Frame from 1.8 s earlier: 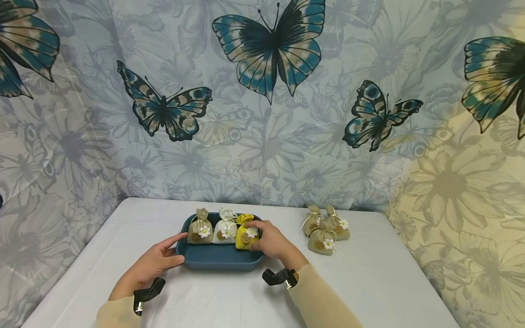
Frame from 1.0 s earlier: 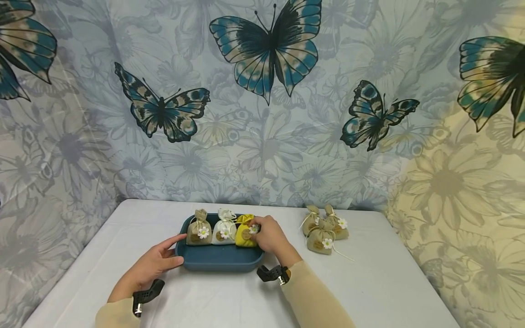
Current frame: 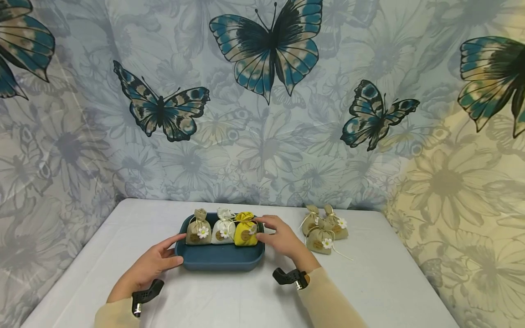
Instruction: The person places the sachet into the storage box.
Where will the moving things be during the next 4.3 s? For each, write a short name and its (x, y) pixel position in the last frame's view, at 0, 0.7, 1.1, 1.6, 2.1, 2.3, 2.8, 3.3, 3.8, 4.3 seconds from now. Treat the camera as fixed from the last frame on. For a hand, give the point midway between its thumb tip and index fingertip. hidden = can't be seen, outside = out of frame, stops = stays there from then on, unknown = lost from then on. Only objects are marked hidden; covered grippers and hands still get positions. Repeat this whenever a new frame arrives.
right hand: (262, 227) (332, 226) (340, 238) (334, 243) (329, 245) stops

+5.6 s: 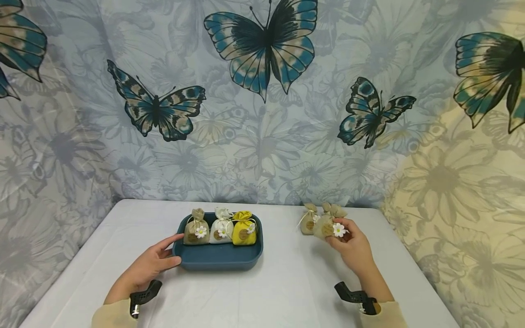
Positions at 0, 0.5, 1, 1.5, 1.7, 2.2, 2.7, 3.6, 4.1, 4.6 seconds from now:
beige sachet with white flower: (328, 226) (316, 210) (271, 209) (229, 225) (219, 231) (203, 242) (197, 246) stops
right hand: (337, 230) (325, 213) (280, 213) (236, 226) (225, 233) (209, 244) (204, 248) (201, 252) (204, 252) (216, 240)

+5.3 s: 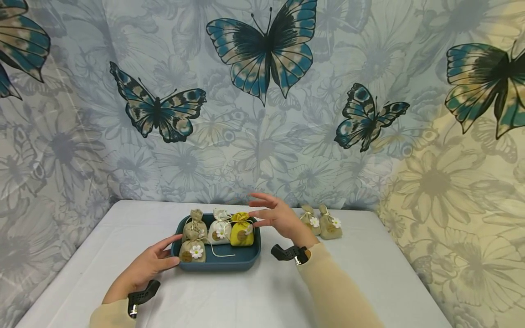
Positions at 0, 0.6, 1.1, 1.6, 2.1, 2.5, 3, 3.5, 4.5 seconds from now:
beige sachet with white flower: (330, 226) (330, 226) (330, 226) (331, 225) (331, 229) (331, 229) (332, 232) (331, 233) (344, 231)
right hand: (259, 204) (319, 201) (351, 209) (343, 222) (339, 228) (339, 233) (339, 234) (335, 237) (351, 232)

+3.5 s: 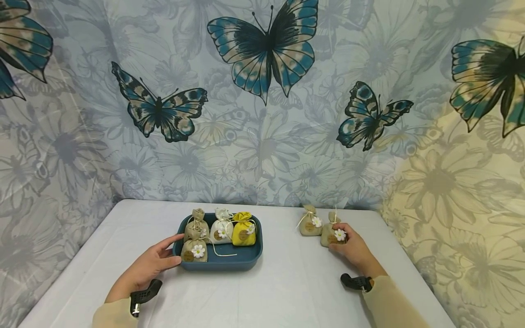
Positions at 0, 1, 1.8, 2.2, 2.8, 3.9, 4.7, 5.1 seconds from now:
beige sachet with white flower: (333, 233) (346, 231) (340, 225) (338, 218) (314, 214) (254, 218) (223, 237) (221, 239)
right hand: (338, 237) (354, 232) (351, 228) (348, 221) (324, 215) (263, 221) (232, 240) (230, 243)

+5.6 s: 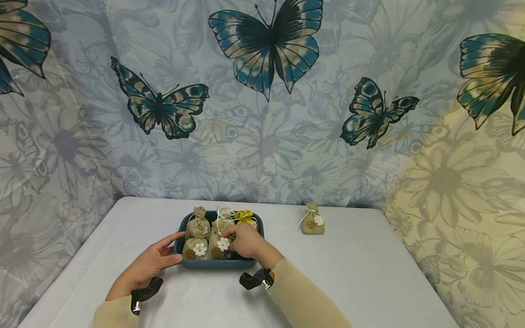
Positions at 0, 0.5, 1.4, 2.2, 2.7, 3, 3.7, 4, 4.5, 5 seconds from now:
beige sachet with white flower: (313, 222) (313, 222) (313, 222) (313, 222) (313, 223) (312, 223) (311, 227) (312, 227) (313, 229) (306, 238)
right hand: (231, 245) (240, 237) (265, 209) (326, 208) (324, 220) (323, 225) (320, 230) (322, 227) (322, 229) (313, 239)

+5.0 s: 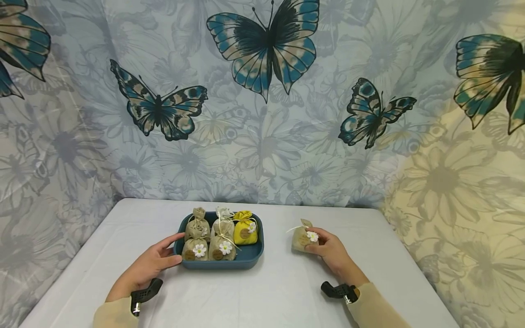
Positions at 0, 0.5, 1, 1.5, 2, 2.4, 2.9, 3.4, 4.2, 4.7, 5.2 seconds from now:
beige sachet with white flower: (304, 238) (299, 235) (290, 226) (275, 223) (258, 226) (242, 228) (240, 227) (247, 237) (243, 241) (241, 246) (242, 246)
right hand: (313, 240) (308, 237) (303, 228) (287, 224) (268, 228) (253, 228) (252, 227) (256, 238) (250, 243) (254, 247) (256, 245)

